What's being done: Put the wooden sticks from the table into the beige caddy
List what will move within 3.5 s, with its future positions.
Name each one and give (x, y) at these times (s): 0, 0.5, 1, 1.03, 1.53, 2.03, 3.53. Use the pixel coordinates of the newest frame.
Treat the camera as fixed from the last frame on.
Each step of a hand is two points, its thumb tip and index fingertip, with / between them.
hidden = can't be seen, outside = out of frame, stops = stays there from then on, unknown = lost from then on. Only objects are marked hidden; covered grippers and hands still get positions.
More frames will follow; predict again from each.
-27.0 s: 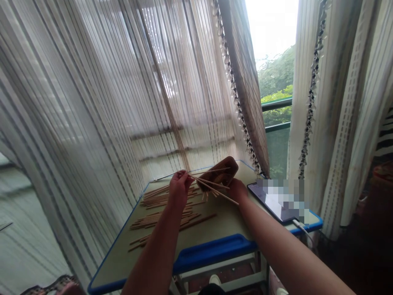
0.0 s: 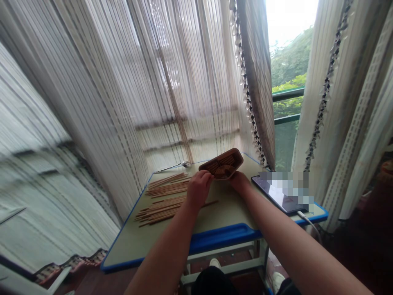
left hand: (212, 177)/(213, 176) (207, 174)/(209, 169) (207, 174)/(209, 170) (207, 174)/(209, 171) (211, 176)/(212, 175) (201, 176)/(203, 170) (203, 180)/(205, 180)

